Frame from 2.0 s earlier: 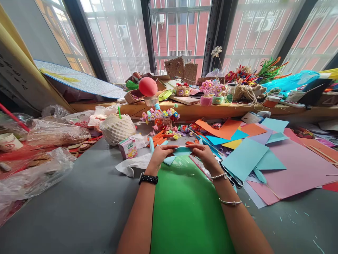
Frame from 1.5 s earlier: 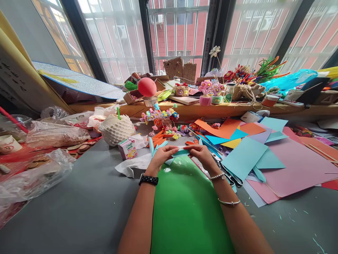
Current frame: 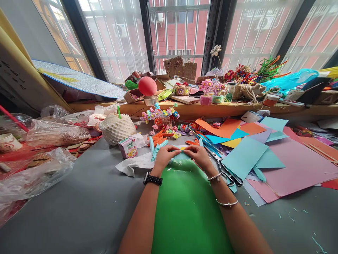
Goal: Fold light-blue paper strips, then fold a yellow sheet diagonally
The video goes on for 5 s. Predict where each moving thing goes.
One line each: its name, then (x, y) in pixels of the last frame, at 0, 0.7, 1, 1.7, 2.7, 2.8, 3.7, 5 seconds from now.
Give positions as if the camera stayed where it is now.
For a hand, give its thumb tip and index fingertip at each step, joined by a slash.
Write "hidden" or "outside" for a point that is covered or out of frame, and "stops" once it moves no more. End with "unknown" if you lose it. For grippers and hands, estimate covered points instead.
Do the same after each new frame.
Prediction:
left hand: (181, 151)/(180, 151) (181, 151)/(181, 151) (180, 148)/(179, 148) (178, 145)/(176, 147) (182, 150)/(181, 150) (182, 150)/(181, 151) (180, 149)/(179, 149) (180, 146)/(178, 146)

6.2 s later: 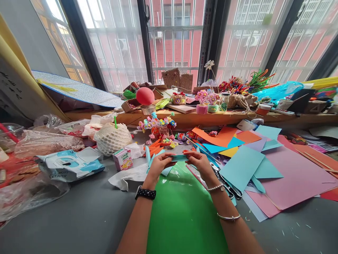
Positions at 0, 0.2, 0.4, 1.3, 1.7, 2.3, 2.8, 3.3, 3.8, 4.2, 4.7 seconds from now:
left hand: (175, 158)/(174, 155) (176, 158)/(175, 156) (175, 155)/(176, 157) (178, 159)/(176, 157) (179, 160)/(177, 158) (179, 161)/(178, 160) (178, 161)/(178, 160) (179, 163)/(179, 163) (177, 161)/(176, 161) (176, 159)/(175, 160) (177, 162)/(178, 159)
right hand: (187, 157)/(184, 154) (188, 158)/(183, 155) (187, 159)/(182, 156) (182, 158)/(181, 159) (182, 159)/(182, 160) (181, 159)/(179, 162) (180, 159)/(180, 162) (180, 160)/(181, 163) (182, 158)/(183, 161) (183, 157)/(183, 161) (182, 160)/(181, 159)

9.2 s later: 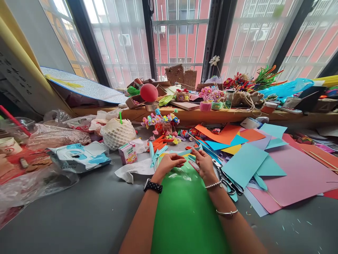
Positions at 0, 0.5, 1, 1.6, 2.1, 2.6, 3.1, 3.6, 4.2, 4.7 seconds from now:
light-blue folded paper strip: (183, 153) (165, 139) (160, 144) (155, 148) (159, 148) (159, 148) hidden hidden hidden hidden
light-blue folded paper strip: hidden hidden (196, 161) (196, 161) (195, 161) (188, 155) (161, 144) (150, 139) (170, 152) (180, 151)
light-blue folded paper strip: (201, 147) (201, 147) (201, 147) (201, 147) (201, 147) (201, 147) (202, 150) (201, 148) (181, 148) (187, 149)
left hand: (186, 159)/(184, 160) (164, 145)/(163, 147) (160, 147)/(159, 149) (154, 151)/(154, 152) (156, 150)/(155, 150) (180, 155)/(181, 155) (166, 148)/(167, 149) (153, 144)/(150, 140) (178, 152)/(179, 151) (179, 154)/(180, 151)
right hand: (192, 150)/(194, 153) (204, 145)/(203, 147) (200, 146)/(198, 147) (195, 159)/(196, 160) (195, 158)/(195, 162) (190, 151)/(189, 154) (199, 154)/(201, 148) (206, 154)/(202, 151) (187, 152)/(187, 152) (184, 154)/(185, 157)

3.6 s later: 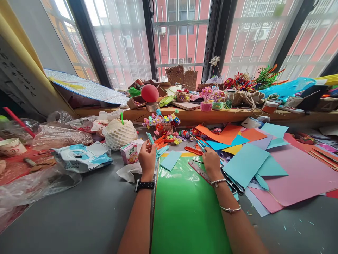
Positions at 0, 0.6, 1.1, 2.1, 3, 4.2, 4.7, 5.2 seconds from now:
light-blue folded paper strip: hidden hidden hidden hidden hidden (164, 149) (173, 147) (184, 150)
light-blue folded paper strip: (151, 140) (171, 152) (181, 151) (186, 149) (189, 153) hidden hidden (192, 148)
light-blue folded paper strip: (201, 147) (181, 148) (188, 149) (188, 149) (189, 153) hidden hidden (194, 148)
left hand: (154, 144)/(151, 140) (179, 152)/(179, 151) (180, 154)/(181, 151) (186, 156)/(186, 151) (191, 165)/(190, 154) (162, 153)/(162, 154) (169, 151)/(171, 151) (182, 153)/(183, 153)
right hand: (206, 154)/(203, 151) (188, 152)/(188, 152) (185, 153)/(186, 157) (184, 155)/(187, 158) (192, 149)/(189, 151) (189, 151)/(186, 148) (187, 153)/(184, 151) (190, 151)/(189, 155)

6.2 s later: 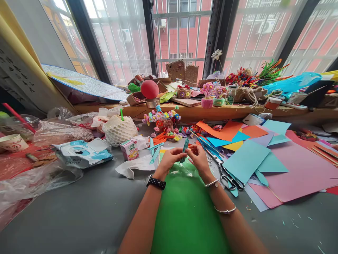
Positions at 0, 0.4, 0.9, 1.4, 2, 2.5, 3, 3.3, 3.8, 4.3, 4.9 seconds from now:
light-blue folded paper strip: (184, 150) (185, 152) (185, 152) (187, 149) (189, 148) stops
light-blue folded paper strip: (185, 150) (187, 152) (186, 152) (188, 149) (190, 148) stops
light-blue folded paper strip: (186, 150) (188, 152) (187, 152) (189, 149) (190, 148) (192, 145) (192, 145) stops
light-blue folded paper strip: (155, 155) (155, 155) (156, 152) (185, 147) (188, 148) stops
left hand: (188, 154)/(188, 151) (176, 150)/(175, 148) (152, 148)/(152, 148) (180, 149)/(181, 148) (188, 151)/(188, 149) (191, 156)/(189, 149) (193, 156)/(194, 150) (192, 156)/(194, 150) (192, 155)/(193, 158) (191, 155)/(190, 160) (189, 154)/(189, 157)
right hand: (187, 149)/(188, 149) (188, 149)/(188, 151) (187, 149)/(188, 151) (191, 148)/(190, 147) (191, 147)/(190, 147) (194, 145)/(193, 145) (192, 146)/(191, 147) (192, 146)/(192, 145) (190, 147)/(190, 148) (193, 145)/(189, 149) (189, 148)/(188, 150)

